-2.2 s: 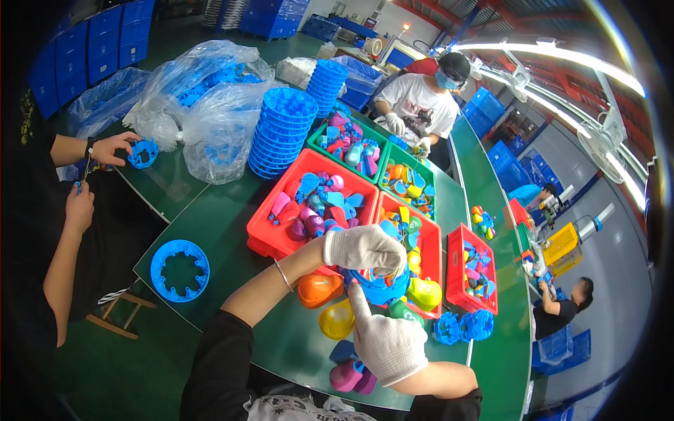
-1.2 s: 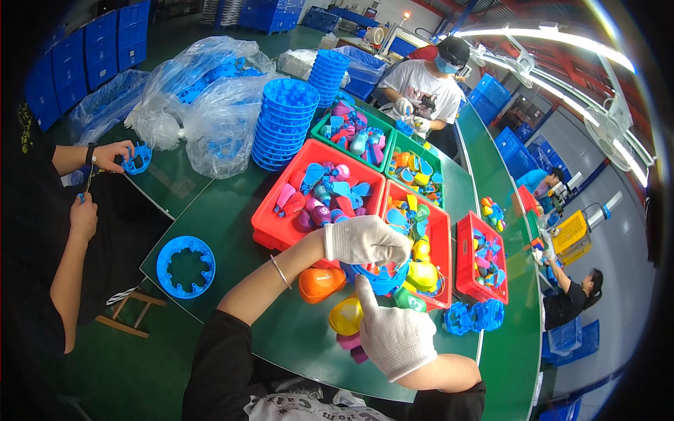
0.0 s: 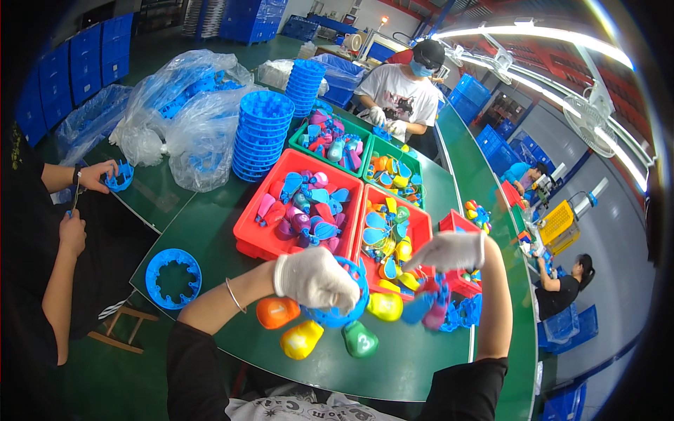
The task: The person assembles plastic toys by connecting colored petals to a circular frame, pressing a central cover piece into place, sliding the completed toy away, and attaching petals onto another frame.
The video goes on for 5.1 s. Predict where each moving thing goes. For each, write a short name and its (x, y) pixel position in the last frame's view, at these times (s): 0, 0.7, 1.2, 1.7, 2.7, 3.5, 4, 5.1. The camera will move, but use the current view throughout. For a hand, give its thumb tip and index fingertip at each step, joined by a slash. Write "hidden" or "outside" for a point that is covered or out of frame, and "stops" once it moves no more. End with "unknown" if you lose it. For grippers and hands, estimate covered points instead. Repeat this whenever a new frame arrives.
blue ring frame with petals: (335, 295) (292, 298) (300, 269) (296, 266) (280, 259) (268, 251) (264, 249) (311, 234)
teal and blue petal: (417, 308) (419, 277) (375, 298) (337, 314) (231, 310) (310, 333) hidden (299, 336)
purple and blue petal: (435, 314) hidden hidden hidden hidden (335, 294) (351, 371) hidden
red and blue petal: hidden (410, 256) (382, 309) (355, 351) (196, 263) (295, 334) (333, 354) hidden
pink and blue petal: hidden hidden (321, 354) (338, 336) (197, 291) (329, 340) hidden hidden
left hand: (352, 311)/(344, 307) (263, 275)/(270, 290) (330, 272)/(320, 283) (322, 275)/(320, 264) (292, 257)/(290, 256) (249, 286)/(249, 292) (252, 252)/(254, 256) (330, 222)/(322, 223)
right hand: (431, 269)/(407, 270) (417, 215)/(400, 202) (320, 296)/(331, 275) (346, 298)/(348, 280) (236, 192)/(208, 195) (351, 342)/(318, 326) (360, 341)/(330, 334) (289, 301)/(275, 270)

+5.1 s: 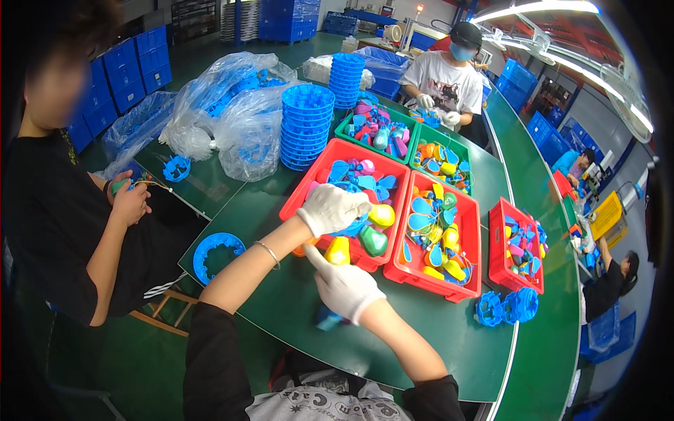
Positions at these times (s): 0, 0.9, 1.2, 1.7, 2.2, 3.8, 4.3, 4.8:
blue ring frame with petals: (345, 219) (368, 279) (349, 289) (286, 287) (271, 262) (330, 303) (318, 310) (319, 315)
teal and blue petal: (329, 319) (306, 243) (326, 238) hidden hidden (409, 317) (415, 318) (423, 319)
purple and blue petal: hidden hidden hidden (419, 362) (385, 328) (387, 290) (385, 286) (429, 322)
red and blue petal: hidden (309, 214) (328, 246) (363, 299) (395, 346) (375, 349) (378, 345) (417, 336)
pink and blue petal: hidden hidden hidden hidden (392, 311) (388, 338) (393, 333) (427, 343)
left hand: (363, 206)/(356, 207) (386, 301)/(374, 295) (368, 308)/(357, 304) (259, 261)/(278, 277) (258, 255)/(260, 266) (302, 320)/(301, 312) (306, 302)/(311, 281) (288, 309)/(300, 306)
right hand: (321, 283)/(308, 253) (322, 199)/(298, 188) (342, 211)/(311, 192) (450, 314)/(440, 296) (430, 325)/(421, 307) (355, 293)/(354, 293) (360, 298)/(359, 296) (474, 317)/(453, 309)

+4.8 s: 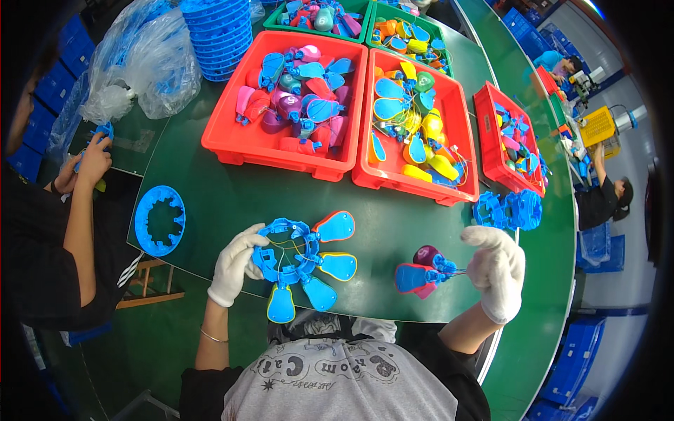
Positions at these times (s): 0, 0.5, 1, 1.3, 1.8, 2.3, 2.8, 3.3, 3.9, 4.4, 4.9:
blue ring frame with petals: (285, 252) (317, 252) (341, 253) (341, 253) (341, 253) (341, 253) (341, 253) (341, 253) (341, 253) (341, 253) (340, 242)
teal and blue petal: (417, 247) (429, 253) (417, 258) (411, 260) (401, 263) (381, 301) (301, 289) (314, 295) (308, 298) (317, 301) (305, 297)
purple and blue petal: (427, 258) (415, 265) (399, 289) (388, 304) (382, 316) (377, 326) (372, 335) (374, 326) (373, 327) (348, 306) (345, 303)
red and blue petal: (412, 277) (419, 291) (419, 288) (419, 286) (418, 277) (417, 271) stops
pink and blue petal: (425, 288) hidden hidden hidden hidden (412, 244) stops
left hand: (249, 250)/(263, 242) (293, 299)/(293, 266) (433, 313)/(453, 274) (409, 215)/(447, 238) (457, 217)/(467, 226) (401, 328)/(398, 251) (316, 298)/(317, 280) (311, 286)/(318, 274) (322, 315)/(315, 286) (321, 287)/(323, 274) (304, 282)/(312, 270)
right hand: (489, 254)/(458, 235) (508, 277)/(479, 258) (468, 308)/(416, 275) (458, 255)/(486, 221) (422, 252)/(426, 247) (399, 276)/(397, 269) (369, 303)/(354, 284) (378, 347)/(371, 282) (386, 320)/(362, 301) (349, 293)/(342, 272) (338, 283)/(333, 266)

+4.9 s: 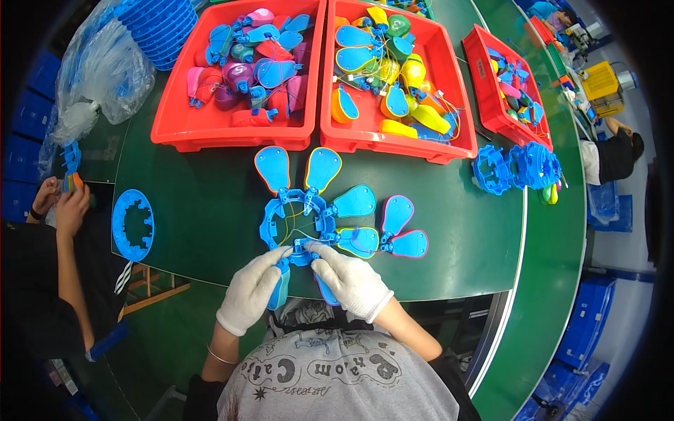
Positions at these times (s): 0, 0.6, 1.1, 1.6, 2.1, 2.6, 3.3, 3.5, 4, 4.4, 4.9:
blue ring frame with petals: (298, 226) (288, 223) (294, 229) (293, 226) (295, 226) (326, 226) (334, 230) stops
teal and blue petal: (279, 286) hidden hidden (285, 289) (289, 290) (364, 271) (394, 249) (394, 249) (394, 249) (390, 258) (390, 257)
purple and blue petal: (326, 288) (328, 282) (336, 280) (331, 276) (336, 276) (385, 234) (390, 203) (390, 203) (390, 203) (391, 212) (392, 213)
red and blue petal: (409, 244) (409, 244) (409, 244) (404, 243) (402, 231) (422, 295) (306, 296) (295, 307) (310, 289) (316, 293) (319, 294)
pink and blue petal: (397, 215) (397, 215) (397, 215) (397, 214) (397, 208) (394, 276) (376, 303) (376, 292) (358, 290) (350, 295) (345, 291)
left hand: (277, 270)/(287, 254) (289, 264)/(290, 248) (298, 264)/(297, 247) (287, 266)/(288, 245) (292, 270)/(290, 247) (340, 302)/(332, 249) (308, 291)/(311, 267) (288, 295)/(306, 262) (315, 279)/(316, 255) (317, 273)/(326, 254) (319, 271)/(327, 249)
right hand: (316, 266)/(311, 246) (314, 261)/(312, 242) (321, 263)/(318, 241) (395, 246)/(410, 221) (398, 247)/(401, 219) (419, 290)/(396, 281) (397, 292)/(389, 256) (393, 268)/(363, 259) (362, 280)/(357, 255) (350, 279)/(346, 253) (344, 271)/(342, 249)

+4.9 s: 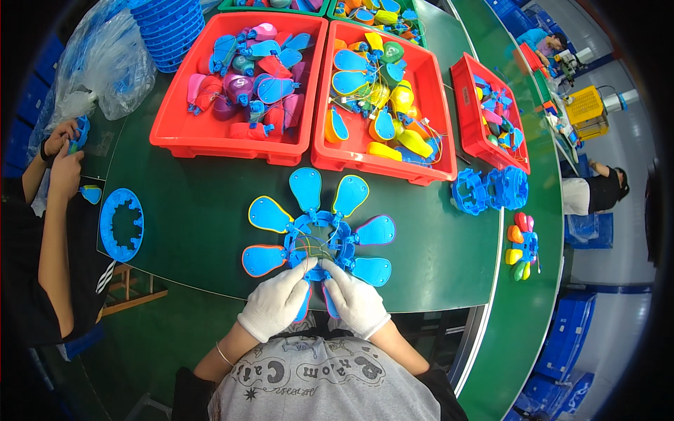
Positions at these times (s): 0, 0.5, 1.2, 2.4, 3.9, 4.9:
blue ring frame with petals: (319, 245) (319, 244) (318, 244) (314, 249) (273, 245) (301, 239)
teal and blue petal: (372, 270) (371, 269) hidden hidden (322, 299) (331, 293)
purple and blue petal: (375, 230) (374, 232) (375, 223) (378, 244) (344, 260) (361, 248)
red and blue petal: (303, 305) (296, 297) (299, 300) (290, 305) (231, 300) (271, 291)
pink and blue petal: (331, 301) (329, 300) (336, 299) (332, 308) (274, 317) (300, 301)
left hand: (304, 283)/(312, 262) (302, 276)/(308, 258) (305, 281)/(309, 254) (291, 296)/(277, 240) (228, 297)/(225, 255) (268, 288)/(270, 250)
right hand: (327, 284)/(325, 263) (337, 289)/(337, 266) (346, 257)/(350, 247) (318, 256)/(313, 245) (334, 265)/(338, 236) (333, 251)/(322, 246)

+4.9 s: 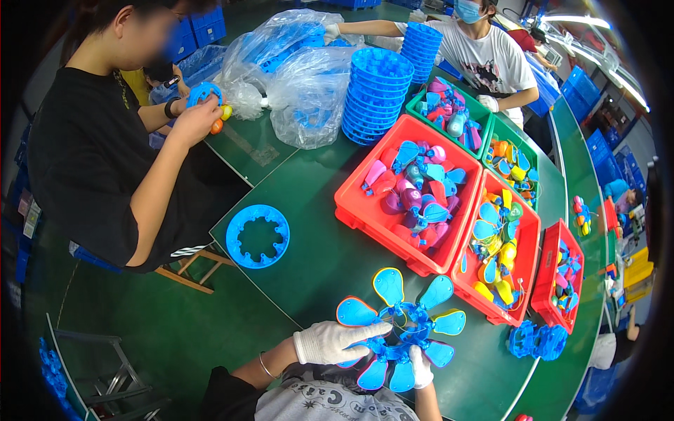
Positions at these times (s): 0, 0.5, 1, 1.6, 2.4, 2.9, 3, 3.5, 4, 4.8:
red and blue petal: (353, 356) (350, 358) (347, 359) (347, 357) (348, 358) (348, 357) (348, 357) (342, 360) (343, 361) (342, 367)
left hand: (365, 353)/(387, 328) (365, 354)/(387, 326) (362, 354)/(381, 322) (358, 350)/(377, 320) (362, 351)/(379, 319) (359, 351)/(377, 322) (350, 347)/(369, 329) (358, 323)/(369, 306) (365, 318)/(373, 318) (369, 323)/(376, 322)
right hand: (410, 347)/(402, 340) (409, 349)/(399, 343) (408, 348)/(401, 344) (405, 349)/(404, 332) (406, 349)/(404, 346) (412, 344)/(405, 341) (406, 348)/(400, 345) (406, 347)/(393, 351) (405, 345)/(394, 342) (405, 350)/(393, 346)

